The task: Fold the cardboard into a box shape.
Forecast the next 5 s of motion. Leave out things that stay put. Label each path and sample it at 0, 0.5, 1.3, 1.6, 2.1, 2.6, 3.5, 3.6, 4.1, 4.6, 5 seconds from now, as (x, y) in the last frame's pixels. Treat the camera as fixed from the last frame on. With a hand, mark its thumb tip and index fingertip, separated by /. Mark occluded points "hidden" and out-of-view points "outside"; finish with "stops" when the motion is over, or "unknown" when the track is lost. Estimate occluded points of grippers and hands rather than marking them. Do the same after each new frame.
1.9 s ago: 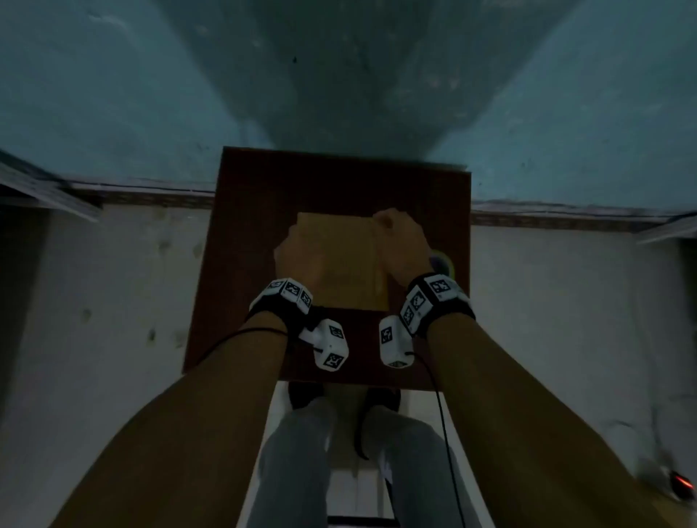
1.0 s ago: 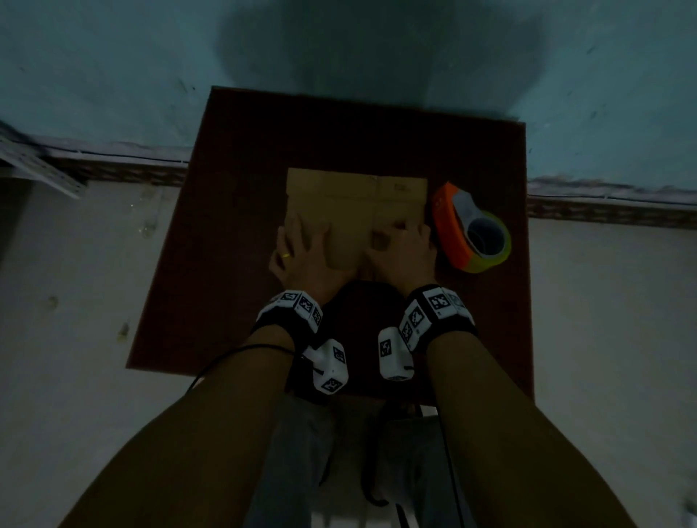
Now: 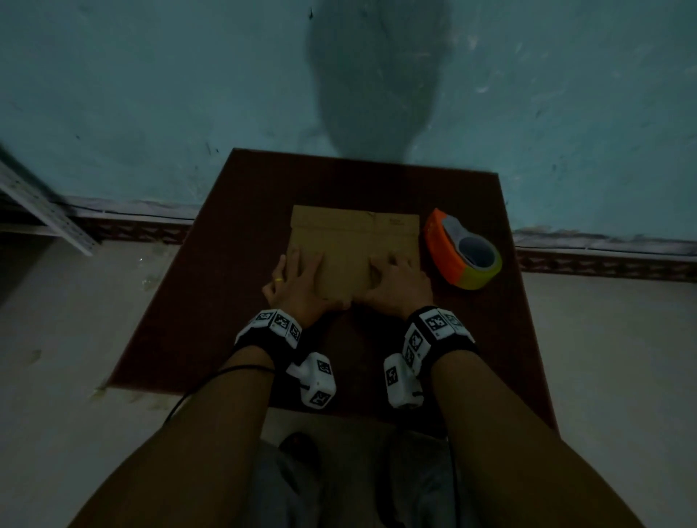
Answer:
small brown cardboard box: (352, 255) (353, 239) (324, 201) (333, 193) (338, 205) (339, 219) (339, 224) (338, 225) (341, 233) (346, 234) (347, 235)
left hand: (349, 301)/(321, 251) (345, 285)/(305, 232) (275, 189)/(270, 198) (273, 171)/(272, 194) (279, 177)/(285, 173) (289, 203)/(283, 176) (313, 201)/(320, 210) (316, 197)/(301, 197) (317, 196)/(303, 202) (314, 204)/(306, 201) (315, 205)/(307, 203)
right hand: (352, 297)/(373, 258) (355, 286)/(380, 243) (387, 186)/(382, 180) (402, 174)/(384, 192) (384, 174)/(376, 192) (381, 203)/(372, 220) (371, 200)/(368, 219) (366, 200)/(378, 219) (364, 208)/(385, 179) (411, 216)/(436, 204) (438, 241)/(450, 234)

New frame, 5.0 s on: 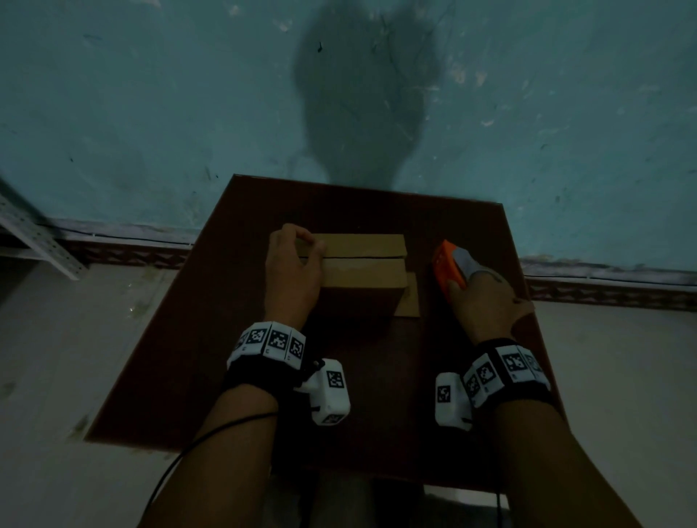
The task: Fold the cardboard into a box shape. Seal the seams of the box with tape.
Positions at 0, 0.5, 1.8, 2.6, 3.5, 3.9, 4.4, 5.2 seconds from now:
small brown cardboard box: (357, 273) (362, 284) (376, 313) stops
orange tape dispenser with tape roll: (466, 274) (405, 217) (343, 239) (339, 240) (346, 251) (346, 256) (382, 267) (389, 269)
left hand: (322, 241)/(314, 238) (330, 246)/(323, 241) (298, 216)/(308, 232) (272, 202)/(276, 217) (301, 257)/(305, 260) (306, 261)/(313, 270) (322, 277)/(327, 280) (313, 301)/(316, 300)
right hand: (448, 277)/(459, 270) (428, 207)/(420, 233) (350, 223)/(367, 250) (350, 227)/(363, 252) (378, 229)/(383, 233) (383, 239)/(386, 230) (426, 225)/(424, 232) (423, 224)/(424, 239)

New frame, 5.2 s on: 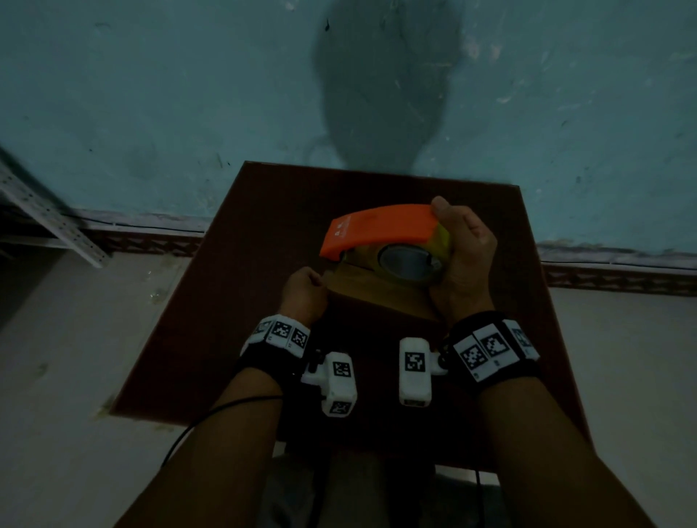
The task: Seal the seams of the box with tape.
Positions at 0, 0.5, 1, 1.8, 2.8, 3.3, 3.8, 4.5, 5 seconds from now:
small brown cardboard box: (383, 297) (385, 298) (385, 296) (389, 295) (394, 296) (390, 294) (374, 283) (361, 279) (363, 277)
orange tape dispenser with tape roll: (391, 242) (389, 242) (389, 239) (391, 240) (407, 247) (433, 251) (473, 255) (503, 269) (486, 274)
left hand: (324, 285)/(327, 284) (338, 266)/(340, 273) (334, 262)/(350, 251) (363, 277)/(356, 229) (373, 282)/(359, 232) (373, 282)/(364, 235) (351, 275)/(341, 230) (337, 272)/(326, 228) (333, 252)/(325, 218)
right hand: (433, 204)/(434, 220) (433, 204)/(432, 219) (432, 202)/(432, 219) (421, 205)/(412, 205) (414, 217)/(411, 219) (442, 214)/(438, 223) (488, 219)/(482, 224) (520, 241)/(514, 239) (488, 249)/(481, 247)

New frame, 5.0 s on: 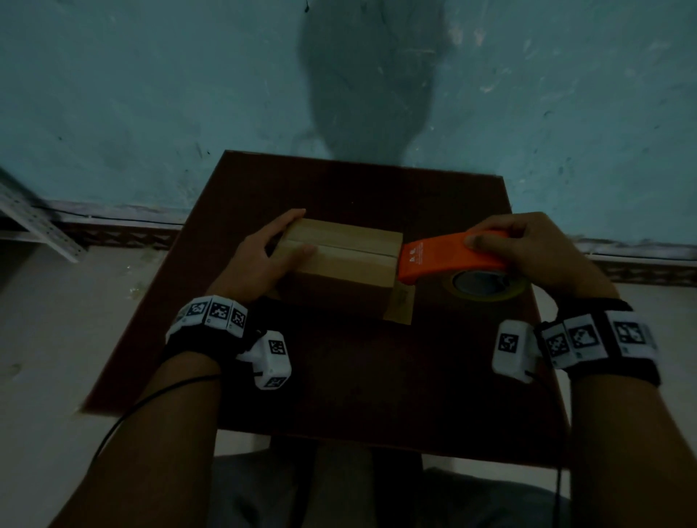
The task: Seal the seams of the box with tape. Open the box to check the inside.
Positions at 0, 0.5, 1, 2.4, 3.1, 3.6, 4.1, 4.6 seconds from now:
small brown cardboard box: (340, 266) (324, 259) (302, 250) (300, 251) (301, 247) (308, 242) (330, 195) (337, 209)
orange tape dispenser with tape roll: (466, 262) (440, 265) (416, 280) (401, 280) (447, 249) (465, 258) stops
left hand: (313, 241)/(305, 207) (320, 229)/(301, 193) (371, 241)/(329, 200) (366, 260)/(326, 203) (377, 238)/(325, 197) (276, 207)/(235, 211) (279, 184)/(270, 195) (258, 172)/(287, 201)
right hand: (469, 237)/(462, 236) (444, 237)/(440, 235) (399, 257)/(401, 256) (380, 260)/(396, 269) (434, 259)/(457, 235) (367, 226)/(367, 254) (383, 194)/(387, 205) (420, 195)/(392, 218)

